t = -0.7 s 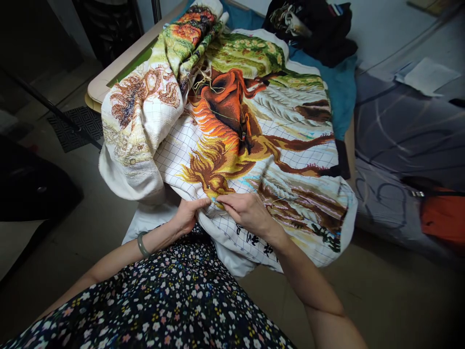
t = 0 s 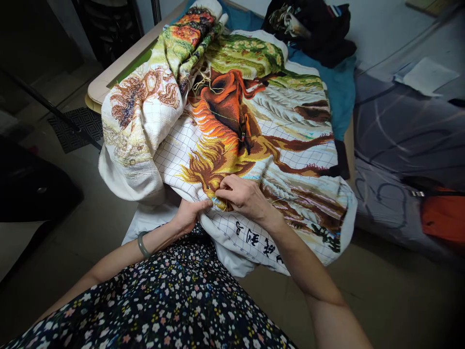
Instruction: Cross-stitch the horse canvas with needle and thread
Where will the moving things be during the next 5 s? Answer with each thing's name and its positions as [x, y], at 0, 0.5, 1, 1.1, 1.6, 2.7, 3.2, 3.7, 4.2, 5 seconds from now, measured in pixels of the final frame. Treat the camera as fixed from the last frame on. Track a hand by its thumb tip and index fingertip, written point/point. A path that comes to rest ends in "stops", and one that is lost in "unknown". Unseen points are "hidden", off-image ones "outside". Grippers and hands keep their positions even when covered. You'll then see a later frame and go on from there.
needle with pale thread: [215, 197] [214, 199] [214, 211] [214, 213] [224, 236] [216, 197] [216, 198] [212, 199] [220, 238] [216, 200]
left hand: [215, 202]/[209, 178] [215, 202]/[209, 179] [209, 200]/[208, 190] [211, 199]/[208, 186] [212, 199]/[204, 178] [215, 201]/[208, 177] [216, 202]/[209, 178] [211, 199]/[209, 184] [212, 198]/[206, 179] [213, 200]/[206, 177]
right hand: [221, 192]/[218, 197] [220, 194]/[217, 200] [211, 220]/[205, 222] [212, 240]/[207, 245] [239, 275]/[236, 283] [221, 197]/[220, 199] [219, 192]/[217, 197] [213, 203]/[212, 205] [224, 297]/[227, 300] [223, 201]/[213, 199]

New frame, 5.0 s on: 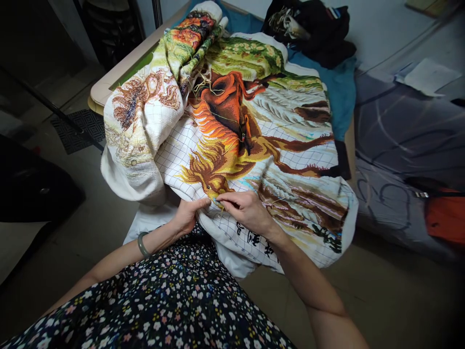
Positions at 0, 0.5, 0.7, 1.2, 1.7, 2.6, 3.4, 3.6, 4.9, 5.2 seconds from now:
left hand: [213, 200]/[206, 177] [215, 202]/[208, 178] [216, 200]/[209, 178] [215, 202]/[209, 178] [215, 203]/[211, 181] [215, 201]/[209, 179] [206, 199]/[207, 199] [209, 199]/[209, 196] [213, 200]/[206, 178] [212, 198]/[206, 178]
right hand: [223, 201]/[213, 199] [221, 199]/[217, 199] [219, 193]/[218, 197] [219, 193]/[217, 198] [217, 193]/[216, 198] [219, 192]/[216, 198] [211, 208]/[206, 207] [213, 210]/[208, 211] [222, 201]/[214, 201] [216, 202]/[213, 203]

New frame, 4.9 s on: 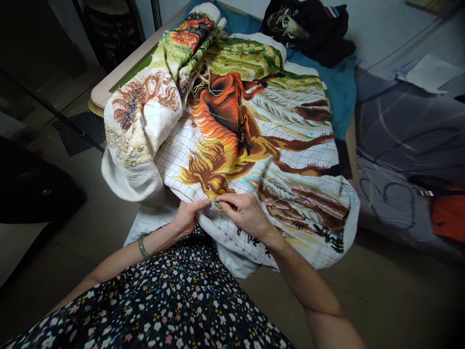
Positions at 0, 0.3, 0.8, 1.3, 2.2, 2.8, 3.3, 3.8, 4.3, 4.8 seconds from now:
needle with pale thread: [215, 201] [213, 201] [213, 203] [213, 202] [213, 195] [265, 204] [216, 201] [216, 201] [212, 203] [212, 203]
right hand: [221, 202]/[213, 202] [216, 202]/[213, 203] [213, 204]/[211, 206] [212, 201]/[215, 203] [213, 196]/[211, 195] [302, 189]/[290, 197] [218, 205]/[213, 203] [218, 203]/[211, 202] [210, 203]/[210, 207] [211, 203]/[209, 207]

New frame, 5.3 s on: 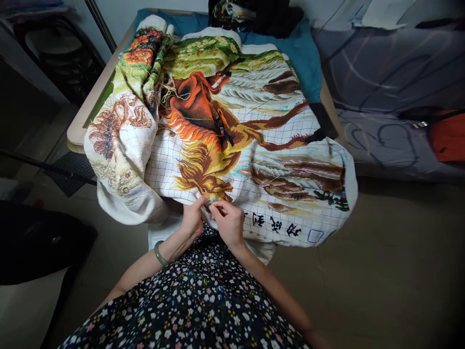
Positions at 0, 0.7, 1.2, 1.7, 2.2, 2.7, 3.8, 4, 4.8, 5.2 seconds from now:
needle with pale thread: [211, 204] [211, 203] [216, 198] [209, 191] [213, 196] [229, 192] [215, 202] stops
right hand: [211, 205]/[209, 208] [212, 205]/[210, 208] [218, 198]/[219, 196] [211, 189]/[211, 195] [213, 196]/[213, 195] [250, 168]/[248, 177] [218, 204]/[211, 204] [217, 204]/[212, 205] [210, 206]/[210, 210] [209, 202]/[217, 205]

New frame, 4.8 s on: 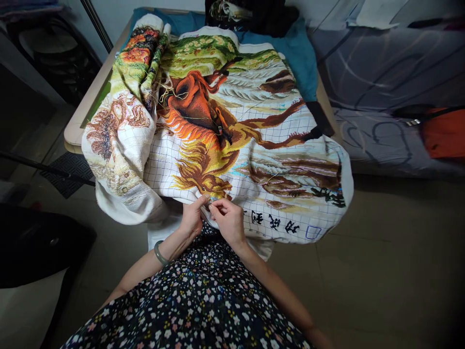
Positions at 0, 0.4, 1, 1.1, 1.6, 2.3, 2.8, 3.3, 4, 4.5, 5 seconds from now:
needle with pale thread: [211, 203] [214, 201] [215, 195] [228, 188] [218, 199] [214, 200] [212, 203] [212, 204] [215, 198] [241, 188] [216, 201]
right hand: [210, 205]/[210, 208] [208, 201]/[216, 203] [217, 188]/[219, 192] [239, 177]/[238, 182] [220, 201]/[219, 202] [216, 204]/[212, 204] [211, 205]/[212, 209] [212, 205]/[211, 208] [212, 200]/[218, 197] [258, 173]/[254, 179] [219, 204]/[215, 204]

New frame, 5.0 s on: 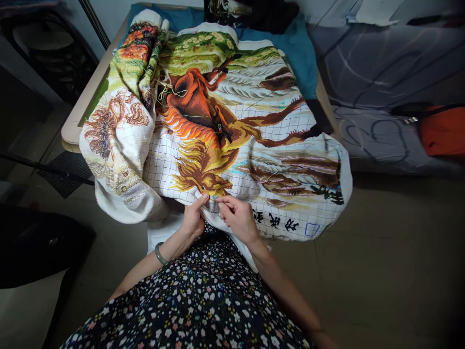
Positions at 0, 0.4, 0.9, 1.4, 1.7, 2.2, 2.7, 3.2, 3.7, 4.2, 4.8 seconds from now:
needle with pale thread: [217, 200] [216, 199] [214, 200] [213, 201] [213, 201] [214, 201] [213, 192] [252, 189] [219, 200] [218, 200] [215, 202]
right hand: [219, 203]/[215, 202] [219, 203]/[212, 201] [219, 201]/[211, 201] [213, 204]/[213, 208] [213, 203]/[213, 208] [213, 203]/[213, 206] [213, 194]/[213, 195] [280, 176]/[277, 182] [222, 203]/[215, 201] [221, 202]/[213, 202] [215, 204]/[215, 208]

